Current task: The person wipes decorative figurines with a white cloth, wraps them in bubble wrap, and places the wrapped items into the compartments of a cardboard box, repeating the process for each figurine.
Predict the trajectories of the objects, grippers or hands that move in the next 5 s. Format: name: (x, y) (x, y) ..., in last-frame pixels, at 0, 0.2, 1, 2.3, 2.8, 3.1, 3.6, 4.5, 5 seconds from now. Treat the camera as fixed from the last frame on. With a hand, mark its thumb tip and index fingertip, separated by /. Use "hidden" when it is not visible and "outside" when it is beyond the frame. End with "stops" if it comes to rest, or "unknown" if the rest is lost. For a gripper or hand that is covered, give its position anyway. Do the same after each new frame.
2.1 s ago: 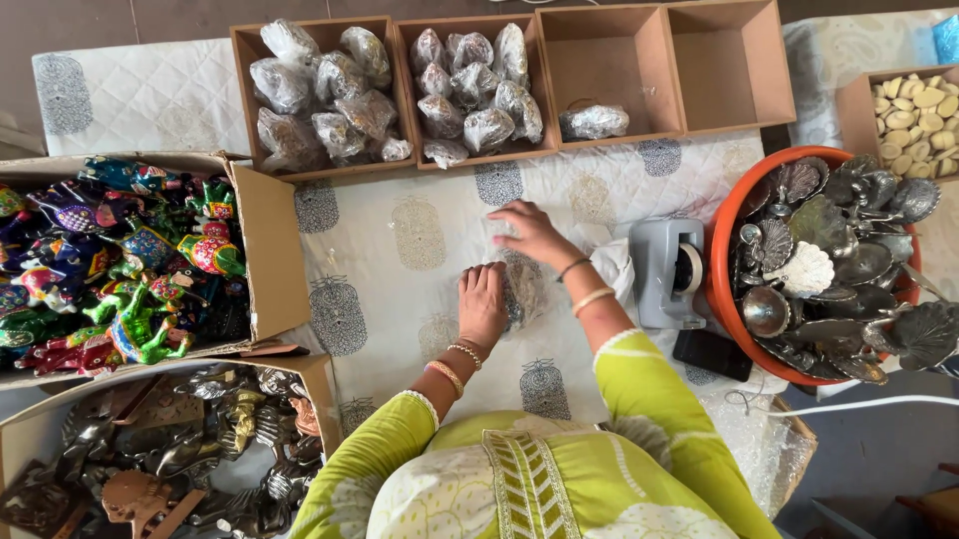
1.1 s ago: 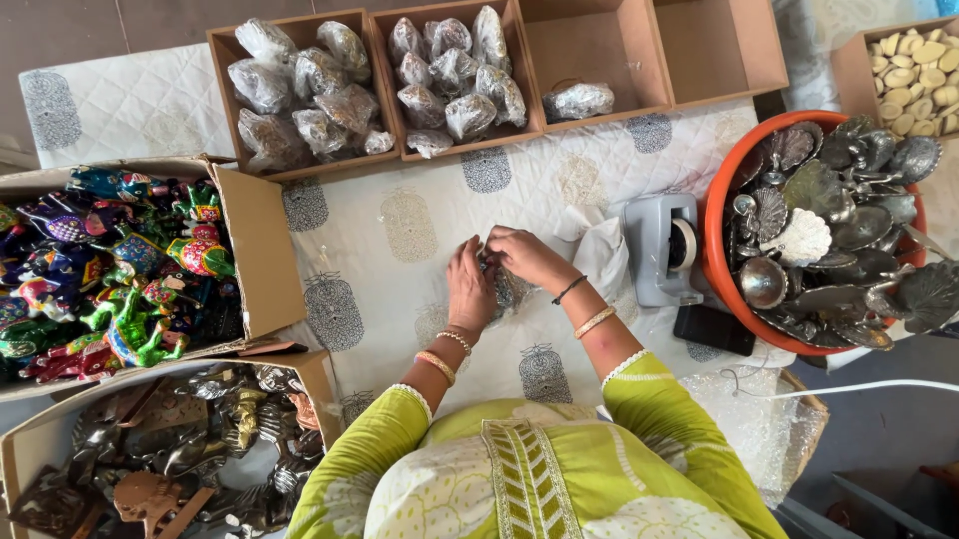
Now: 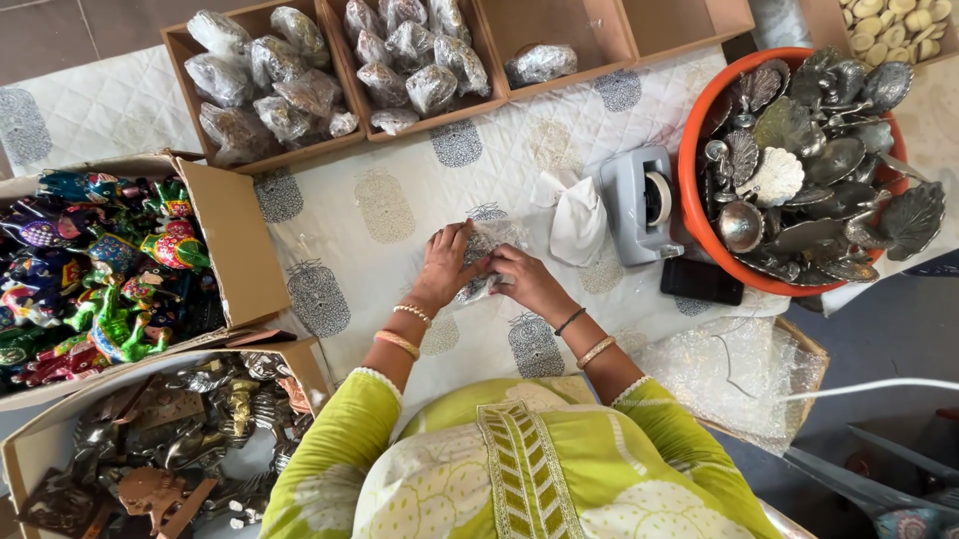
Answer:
bubble-wrapped metal figurine: (478, 275) (478, 267) (486, 263) (478, 264) (473, 257) (474, 263) (467, 265) (471, 262) (476, 257)
strip of clear tape: hidden hidden hidden (670, 267) (602, 292) (520, 219) (461, 233) stops
left hand: (479, 257)/(466, 221) (493, 301)/(466, 222) (486, 302)/(469, 231) (481, 299)/(465, 231) (486, 295)/(469, 232) (472, 285)/(467, 237) (476, 287)/(469, 240) (479, 289)/(473, 237) (491, 295)/(473, 231)
right hand: (488, 294)/(484, 270) (493, 292)/(484, 275) (650, 250)/(653, 240) (664, 271)/(683, 265) (607, 295)/(607, 294) (516, 219)/(518, 222) (459, 233)/(461, 237) (457, 243)/(462, 236) (465, 227)/(464, 225)

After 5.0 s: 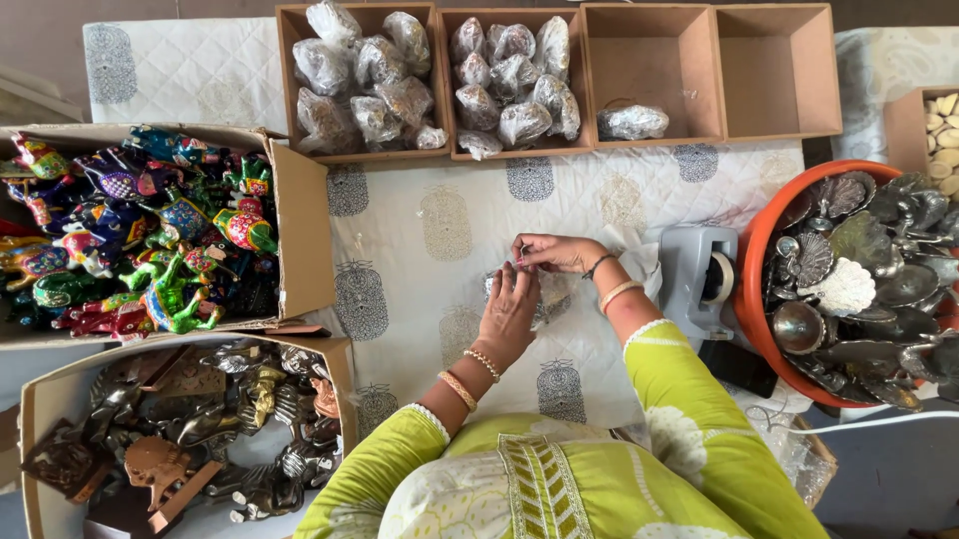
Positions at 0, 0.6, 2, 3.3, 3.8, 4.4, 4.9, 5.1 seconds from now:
bubble-wrapped metal figurine: (524, 293) (535, 299) (519, 313) (511, 318) (511, 322) (510, 324) (515, 320) (520, 318)
left hand: (531, 333)/(530, 268) (534, 344)/(533, 272) (525, 299)/(528, 286) (504, 293)/(497, 274) (510, 308)/(516, 286) (500, 332)/(519, 299) (499, 323)/(520, 302) (491, 320)/(518, 299)
right hand: (519, 262)/(517, 259) (533, 254)/(533, 256) (543, 297)/(562, 247) (524, 295)/(520, 284) (526, 311)/(521, 299) (529, 324)/(518, 306) (526, 344)/(518, 316) (546, 328)/(549, 312)

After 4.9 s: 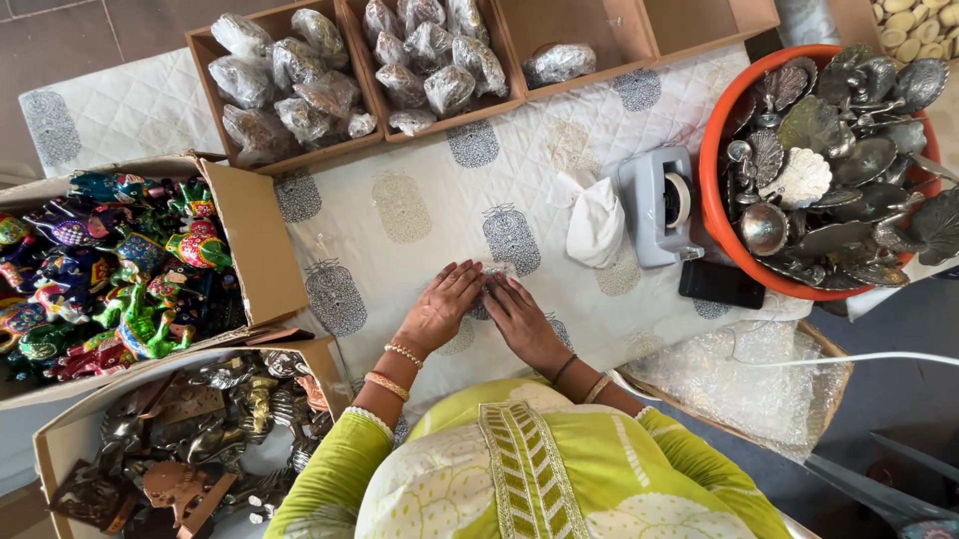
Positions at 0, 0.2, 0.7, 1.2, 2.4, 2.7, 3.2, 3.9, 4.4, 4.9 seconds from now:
bubble-wrapped metal figurine: (482, 295) (487, 292) (487, 291) (485, 294) (487, 283) (485, 269) stops
strip of clear tape: hidden hidden hidden hidden hidden (670, 237) (683, 240) (639, 283) (492, 245) (494, 248)
left hand: (467, 301)/(483, 276) (459, 299)/(481, 273) (455, 301)/(480, 274) (455, 302)/(488, 273) (456, 298)/(482, 266) (466, 276)/(477, 248) (462, 282)/(480, 251) (463, 286)/(481, 255) stops
right hand: (500, 316)/(485, 290) (515, 296)/(515, 279) (506, 273)/(503, 261) (505, 286)/(498, 275) (679, 236)/(686, 238) (675, 241)/(682, 242) (685, 246)/(703, 238) (636, 280)/(635, 283) (494, 244)/(498, 240) (495, 246)/(500, 237)

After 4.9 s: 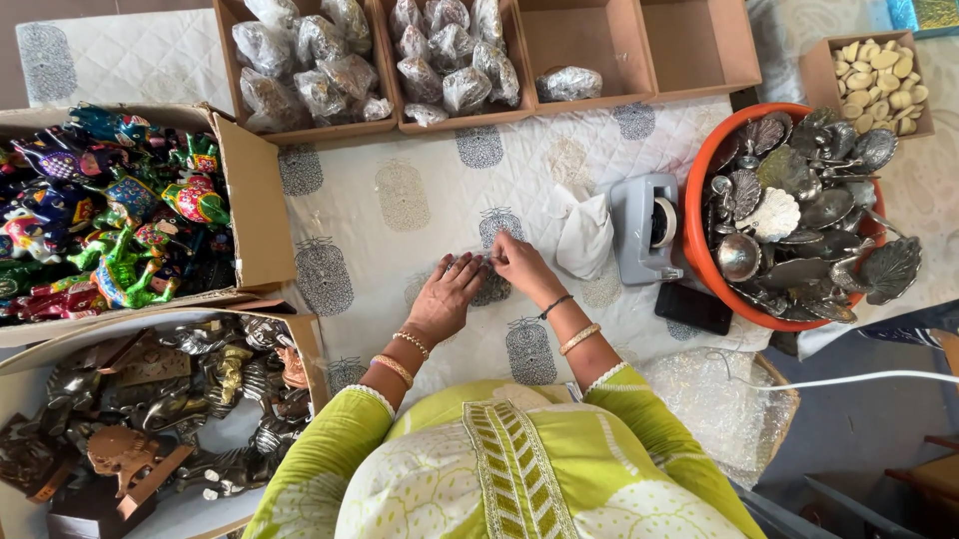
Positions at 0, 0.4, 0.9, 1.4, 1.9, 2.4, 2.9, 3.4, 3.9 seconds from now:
strip of clear tape: hidden hidden hidden hidden hidden (665, 263) (666, 273) (655, 281) (605, 313)
left hand: (462, 296)/(482, 266) (461, 297)/(481, 263) (464, 295)/(485, 262) (474, 320)/(476, 260) (459, 324)/(473, 269) (465, 320)/(472, 266) (468, 322)/(472, 266) stops
right hand: (493, 258)/(499, 250) (497, 263)/(505, 245) (500, 269)/(501, 253) (500, 315)/(512, 262) (607, 266)/(615, 255) (666, 271)/(672, 269) (674, 274)/(673, 273) (652, 290)/(657, 292) (605, 305)/(609, 307)

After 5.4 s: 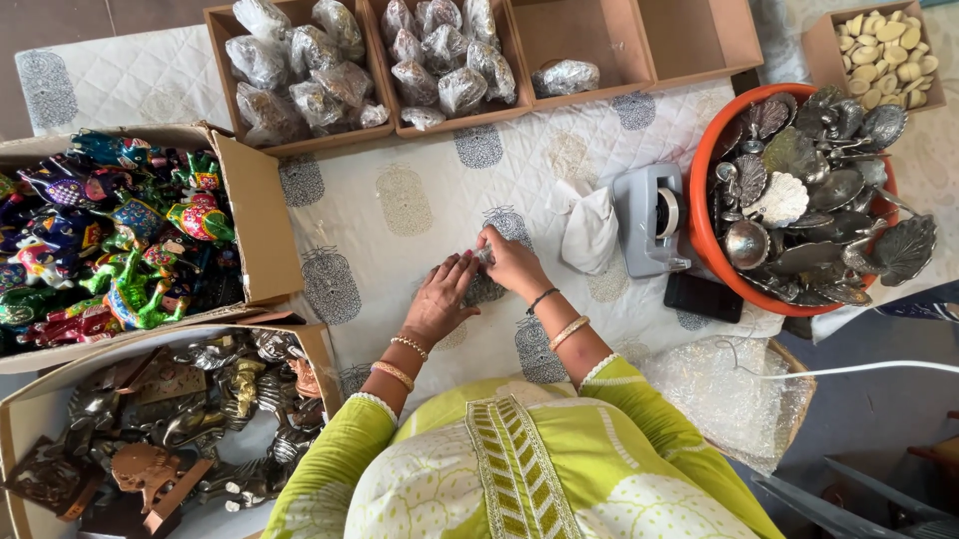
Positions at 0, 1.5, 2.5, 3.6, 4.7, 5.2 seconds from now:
bubble-wrapped metal figurine: (481, 279) (482, 270) (470, 284) (284, 191) stops
left hand: (476, 316)/(473, 256) (434, 247)/(458, 255) (461, 320)/(457, 264) (324, 212)/(256, 200) (368, 256)/(329, 247) (426, 364)/(422, 352)
right hand: (481, 265)/(483, 245) (521, 262)/(520, 222) (485, 310)/(465, 262) (491, 290)/(489, 266) (495, 288)/(493, 264) (499, 289)/(497, 266)

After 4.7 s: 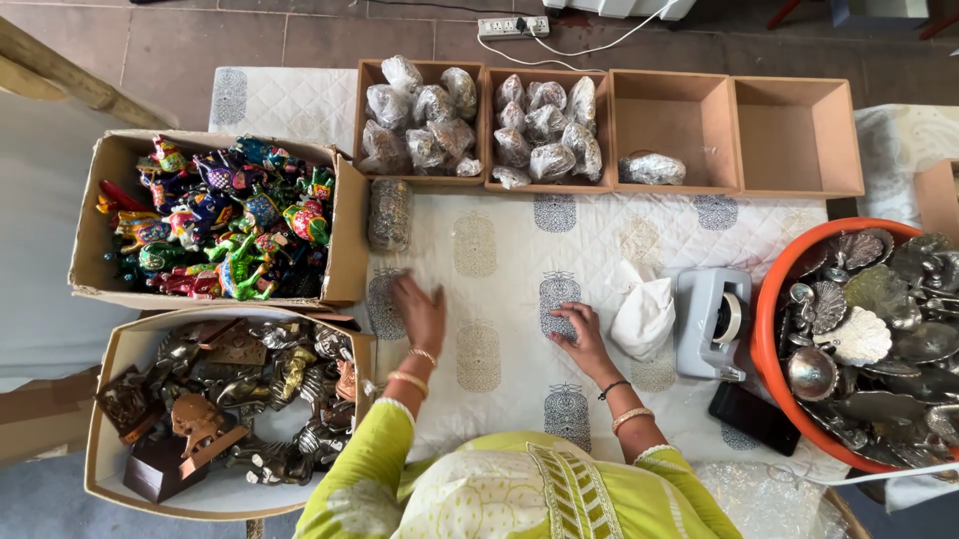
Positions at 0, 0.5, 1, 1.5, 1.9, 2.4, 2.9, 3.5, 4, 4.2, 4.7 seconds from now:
copper bust figurine on a base: (204, 427) (204, 427) (204, 427) (204, 427) (204, 427) (210, 430) (181, 446) (189, 458) (371, 398) (438, 372) (518, 368)
white cloth: (643, 314) (643, 314) (643, 314) (643, 314) (643, 314) (643, 314) (643, 314) (643, 314) (653, 311) (649, 305) (507, 366)
left hand: (440, 284)/(409, 270) (473, 395)/(471, 383) (218, 365)/(194, 347) (211, 341)/(198, 330) (211, 370)/(179, 357) (226, 410)/(199, 405) (188, 428)/(174, 425) (181, 410)/(196, 387) (341, 346)/(400, 330) (427, 327)/(451, 317) (524, 322)/(514, 292)
right hand: (550, 337)/(552, 314) (554, 339)/(556, 317) (573, 370)/(573, 348) (573, 372)/(572, 351) (575, 371)/(573, 349) (576, 367)/(575, 346) (578, 367)/(577, 347) (579, 366)/(579, 347) (647, 339)/(664, 311) (631, 330)/(643, 319) (540, 335)/(517, 326)

